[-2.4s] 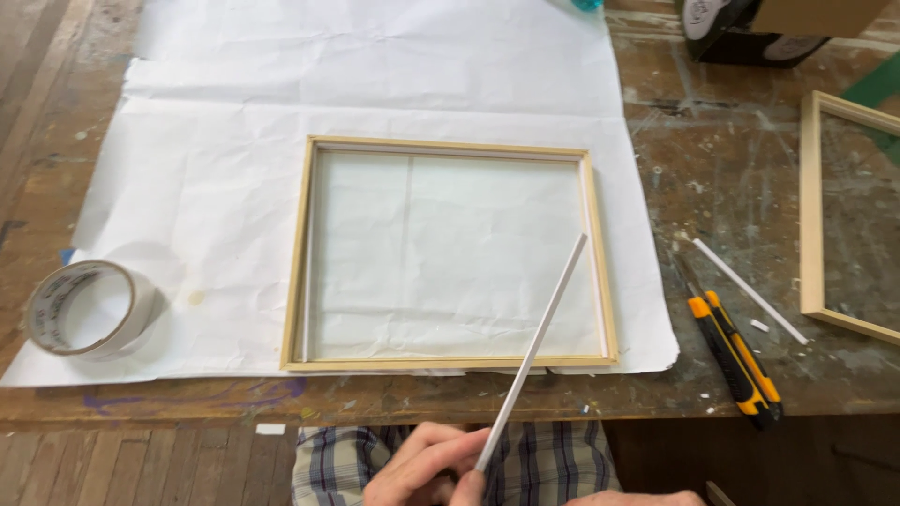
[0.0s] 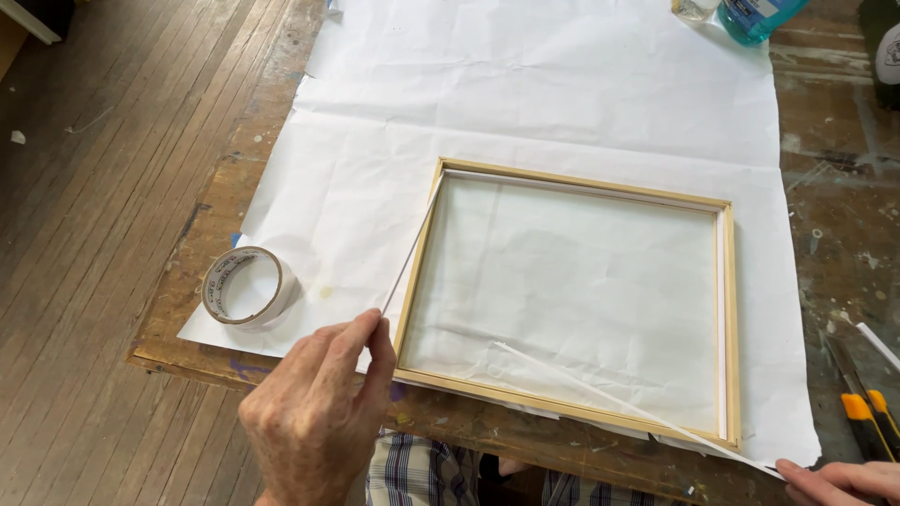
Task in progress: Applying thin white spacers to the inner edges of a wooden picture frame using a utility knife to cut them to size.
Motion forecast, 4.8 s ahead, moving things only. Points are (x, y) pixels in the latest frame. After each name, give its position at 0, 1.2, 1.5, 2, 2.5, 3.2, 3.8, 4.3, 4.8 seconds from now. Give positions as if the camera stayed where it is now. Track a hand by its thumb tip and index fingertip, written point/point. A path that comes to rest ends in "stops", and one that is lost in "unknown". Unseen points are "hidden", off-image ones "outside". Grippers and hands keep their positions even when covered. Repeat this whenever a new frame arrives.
long white spacer strip: (640, 410) (719, 371) (718, 373) (742, 373) (844, 376) (855, 388) (860, 389) (779, 398) (535, 392)
short white spacer strip: (408, 257) (387, 231) (420, 223) (464, 210) (455, 214) stops
short white spacer strip: (721, 320) (721, 320) (721, 320) (721, 320) (721, 320) (719, 307) (713, 275) (688, 248) (688, 248)
left hand: (375, 312)/(375, 318) (359, 302)/(353, 314) (389, 298)/(378, 301) (448, 275)/(440, 283) (724, 347)/(708, 350) (702, 375)/(673, 385) (671, 380)/(665, 375) (599, 309)/(641, 299) (405, 397)/(400, 335)
right hand: (801, 495)/(776, 483) (856, 481)/(857, 460) (851, 481)/(849, 460) (875, 494)/(882, 470) outside outside outside outside (694, 415)/(666, 396)

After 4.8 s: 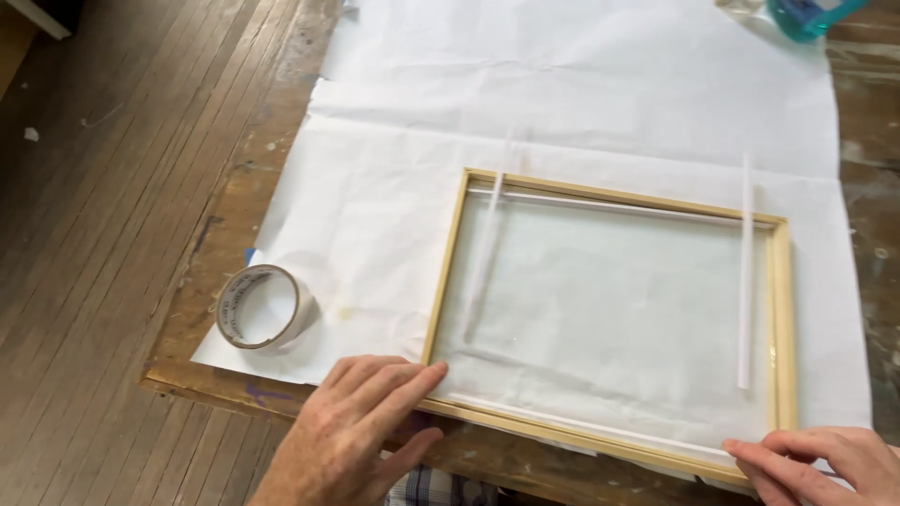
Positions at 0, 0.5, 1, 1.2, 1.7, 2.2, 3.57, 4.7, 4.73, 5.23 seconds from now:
left hand: (443, 431)/(441, 366) (454, 406)/(477, 375) (436, 399)/(467, 385) (441, 397)/(453, 383) (424, 401)/(458, 398) (454, 417)/(471, 405) (496, 409)/(494, 413) (463, 404)/(455, 403) (464, 403)/(457, 401) unknown
right hand: (755, 451)/(724, 430) (716, 442)/(698, 426) (740, 467)/(719, 430) (797, 499)/(789, 467) (753, 480)/(764, 480) (726, 488)/(751, 479) (677, 482)/(692, 463) (744, 486)/(758, 485) (742, 487)/(756, 483) (630, 213)/(632, 187)

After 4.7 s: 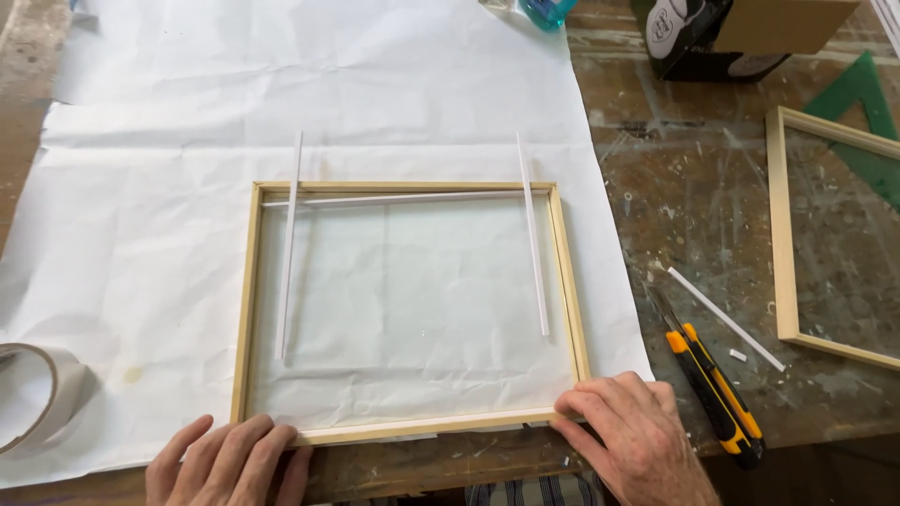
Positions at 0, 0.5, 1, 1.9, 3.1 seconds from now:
wooden picture frame with glass: (411, 306) (411, 306) (412, 304) (394, 284) (426, 261)
short white spacer strip: (290, 245) (290, 245) (290, 245) (290, 245) (559, 297)
short white spacer strip: (532, 232) (532, 232) (532, 232) (532, 232) (294, 357)
right hand: (558, 420)/(566, 413) (412, 202)/(418, 177) (399, 168)/(406, 185) (560, 394)/(511, 339) (569, 367)/(598, 359)

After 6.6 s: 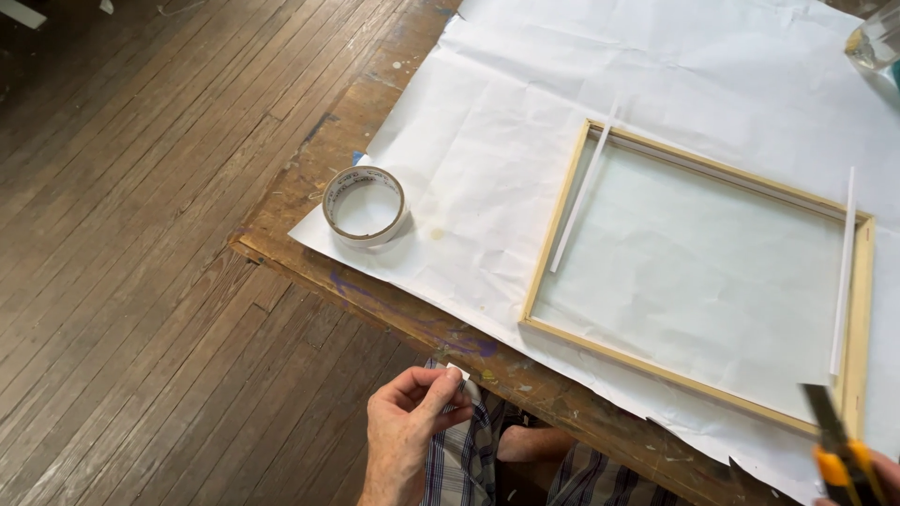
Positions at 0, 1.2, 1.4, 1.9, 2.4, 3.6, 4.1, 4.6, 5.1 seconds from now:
yellow and black utility knife: (847, 467) (533, 401) (516, 395) (513, 394) (515, 392) (531, 399) (555, 418) stops
left hand: (456, 370)/(460, 382) (461, 373)/(459, 379) (464, 375)/(457, 377) (465, 374)/(458, 377) (464, 377)/(458, 379) (447, 370)/(456, 377) (450, 384)/(441, 385) (470, 386)/(464, 370) (472, 389)/(466, 371)
right hand: (797, 501)/(810, 441) (558, 413)/(524, 381) (567, 409)/(506, 382) (560, 415)/(507, 385) (531, 451)/(508, 387) (566, 441)/(524, 396) (579, 447)/(543, 395) (578, 454)/(546, 388) (579, 453)/(543, 384)

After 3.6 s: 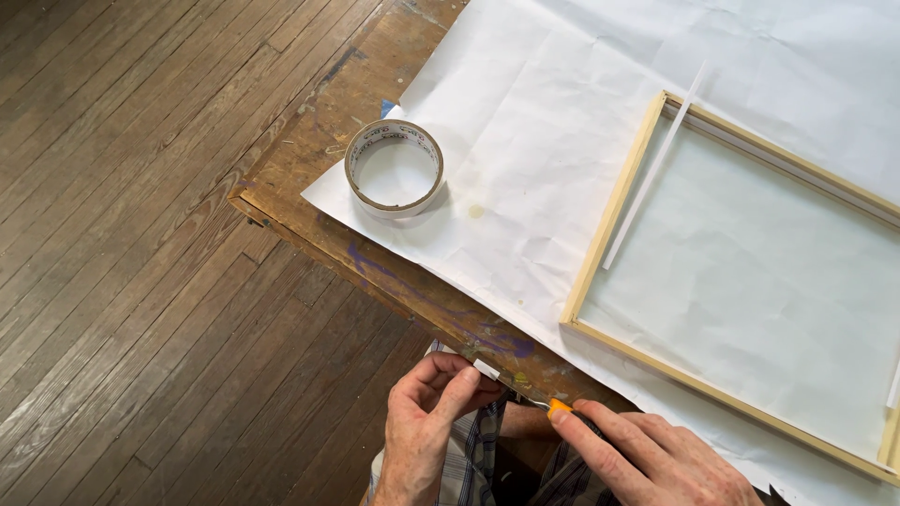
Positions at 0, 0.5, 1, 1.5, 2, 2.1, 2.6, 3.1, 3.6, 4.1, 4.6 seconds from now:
yellow and black utility knife: (577, 420) (605, 446) (596, 440) (596, 440) (592, 438) (587, 438) (626, 470) outside outside stops
small piece of white tape: (485, 368) (494, 369) (495, 372) (496, 372) (493, 371) (493, 373) (595, 430) (729, 505) outside outside outside
left hand: (473, 370)/(480, 377) (480, 391)/(467, 390) (506, 398)/(503, 381) (508, 402)/(505, 384) (507, 406)/(503, 381) (500, 403)/(496, 374) (525, 388)/(527, 394) (724, 501)/(719, 495) outside (762, 475)/(785, 475) (754, 426)/(736, 422)
right hand: (608, 468)/(563, 411) (621, 474)/(588, 416) (611, 474)/(585, 401) (613, 475)/(583, 399) (597, 477)/(576, 400) (591, 472)/(573, 395) outside/(602, 420) outside outside outside outside

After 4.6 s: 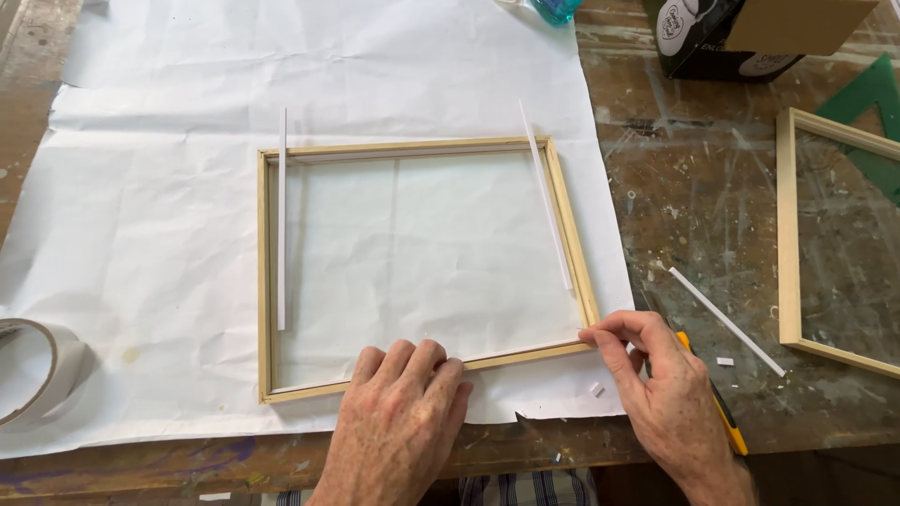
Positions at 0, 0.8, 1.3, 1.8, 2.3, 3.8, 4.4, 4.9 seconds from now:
long white spacer strip: (457, 361) (436, 356) (432, 347) (435, 336) (474, 391) (447, 458) (447, 468) (452, 473)
small piece of white tape: (586, 332) (612, 326) (606, 337) (604, 350) (542, 427) hidden hidden hidden
left hand: (460, 375)/(444, 382) (422, 355)/(422, 369) (411, 360)/(418, 362) (424, 336)/(419, 347) (479, 405)/(478, 356) (453, 460)/(462, 431) (469, 481)/(475, 443) (478, 487)/(487, 446)
right hand: (600, 339)/(598, 336) (630, 334)/(629, 332) (615, 351)/(618, 340) (619, 358)/(620, 349) (559, 445)/(562, 430) (483, 486)/(463, 474) (470, 501)/(459, 491) outside/(460, 497)

